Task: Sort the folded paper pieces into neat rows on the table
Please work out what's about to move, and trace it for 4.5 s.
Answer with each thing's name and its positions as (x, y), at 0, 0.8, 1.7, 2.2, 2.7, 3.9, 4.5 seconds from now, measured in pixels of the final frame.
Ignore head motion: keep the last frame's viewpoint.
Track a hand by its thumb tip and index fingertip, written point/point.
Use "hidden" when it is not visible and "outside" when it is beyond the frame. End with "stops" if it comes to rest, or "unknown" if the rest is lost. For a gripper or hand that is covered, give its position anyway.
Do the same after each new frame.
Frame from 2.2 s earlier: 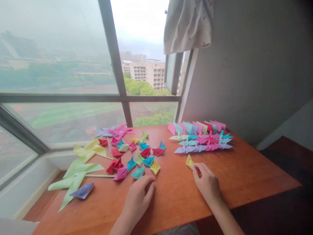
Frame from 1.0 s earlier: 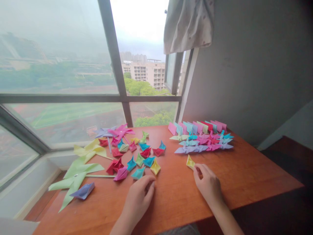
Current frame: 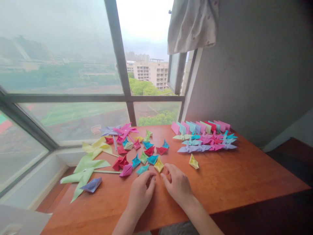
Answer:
yellow paper boat: (159, 165) (162, 185) (204, 161) stops
light blue paper boat: (143, 170) (143, 170) (143, 170) (143, 170) (143, 170) (165, 189) (218, 161)
left hand: (154, 178)/(157, 177) (156, 179)/(158, 183) (158, 182)/(160, 186) (158, 182)/(160, 186) (158, 182)/(160, 185) (158, 188)/(162, 188) (159, 187)/(161, 185)
right hand: (164, 175)/(163, 169) (171, 191)/(167, 194) (209, 167)/(208, 165) (209, 167)/(206, 166) (207, 167)/(206, 165) (172, 193)/(168, 192) (223, 167)/(224, 167)

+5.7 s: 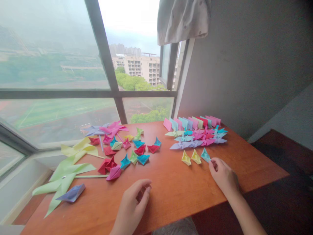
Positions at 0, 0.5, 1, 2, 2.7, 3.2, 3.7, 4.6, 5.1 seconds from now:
light green paper boat: (134, 158) (134, 158) (134, 159) (164, 187) (165, 194) (215, 154) stops
left hand: (150, 189)/(152, 186) (133, 165)/(133, 161) (132, 165)/(132, 162) (153, 190)/(160, 188) (155, 192)/(162, 192) (153, 192)/(159, 184) (153, 191)/(158, 186) (153, 192)/(158, 187) (146, 176)/(148, 173)
right hand: (211, 163)/(211, 163) (213, 163)/(214, 163) (216, 162)/(216, 162) (179, 190)/(175, 183) (174, 197)/(169, 196) (223, 161)/(221, 159) (221, 160)/(220, 159) (220, 160)/(220, 158) (194, 173)/(190, 169)

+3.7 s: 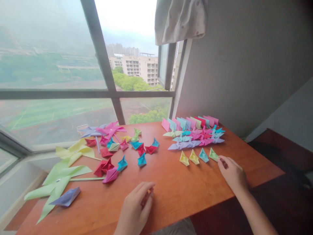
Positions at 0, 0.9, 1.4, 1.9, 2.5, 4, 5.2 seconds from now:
bright blue paper boat: (142, 161) (142, 161) (142, 161) (145, 164) (161, 186) (221, 154) (220, 153)
left hand: (151, 193)/(156, 188) (151, 194)/(156, 189) (144, 178)/(146, 175) (139, 169)/(142, 170) (152, 187)/(158, 187) (148, 192)/(152, 190) (130, 187)/(133, 183)
right hand: (219, 160)/(218, 159) (219, 161)/(218, 158) (192, 174)/(188, 169) (175, 179)/(170, 177) (168, 187)/(163, 186) (226, 158)/(226, 156) (225, 160)/(223, 157)

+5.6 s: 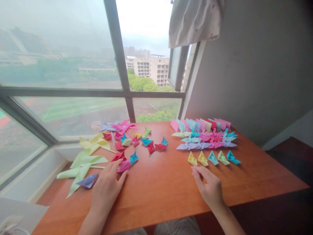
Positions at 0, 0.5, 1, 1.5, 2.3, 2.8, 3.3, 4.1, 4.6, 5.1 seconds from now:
magenta paper boat: (124, 166) (132, 168) (169, 185) (169, 186) (242, 152) (240, 156) stops
bright blue paper boat: (134, 158) (134, 158) (134, 158) (134, 158) (134, 158) (134, 158) (134, 158) (136, 158) (147, 163) (169, 183)
left hand: (125, 169)/(123, 160) (130, 174)/(127, 163) (161, 190)/(169, 185) (160, 186)/(163, 181) (163, 186)/(166, 186) (162, 186)/(165, 185) (162, 187)/(165, 186) (139, 159)/(138, 157) (141, 167)/(144, 167) (163, 186)/(169, 188)
right hand: (195, 173)/(191, 172) (181, 184)/(176, 184) (171, 177)/(168, 175) (177, 187)/(174, 189) (251, 160)/(250, 159) (246, 161)/(246, 160) (251, 160)/(250, 159) (179, 174)/(176, 176) (179, 173)/(176, 174) (175, 183)/(171, 181)

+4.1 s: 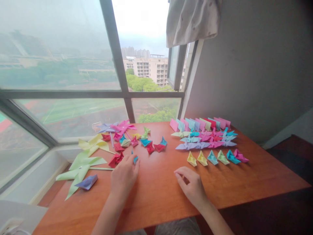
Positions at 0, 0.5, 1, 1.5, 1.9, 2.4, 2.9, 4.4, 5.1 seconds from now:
bright blue paper boat: (134, 159) (145, 163) (168, 184) (208, 162) (250, 154) (246, 155) stops
red paper boat: (150, 148) (150, 148) (150, 148) (150, 148) (150, 148) (150, 148) (150, 148) (167, 178) (260, 151)
left hand: (137, 160)/(137, 157) (139, 168)/(143, 167) (161, 187)/(168, 188) (156, 182)/(160, 183) (157, 183)/(161, 183) (157, 184)/(161, 183) (156, 181)/(159, 180) (156, 181)/(163, 178) (155, 187)/(161, 185)
right hand: (178, 174)/(175, 176) (178, 174)/(175, 175) (174, 183)/(170, 182) (219, 170)/(217, 166) (259, 159)/(258, 159) (253, 159)/(253, 159) (257, 158)/(256, 157) (176, 179)/(172, 179) (270, 158)/(269, 158)

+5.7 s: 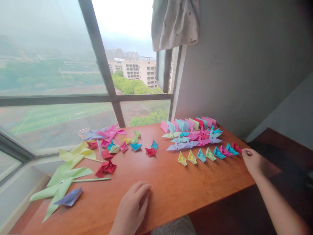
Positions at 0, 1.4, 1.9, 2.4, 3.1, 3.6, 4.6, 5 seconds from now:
red paper boat: (151, 152) (151, 152) (149, 153) (148, 158) (189, 171) (190, 168) stops
red paper boat: (110, 168) (110, 168) (110, 168) (110, 168) (110, 168) (110, 168) (111, 168) (149, 179)
right hand: (242, 152)/(242, 152) (164, 160)/(161, 158) (157, 157)/(154, 152) (156, 160)/(153, 160) (198, 182)/(195, 180) (197, 175)/(195, 173) (180, 183)/(176, 178) (171, 185)/(167, 179)

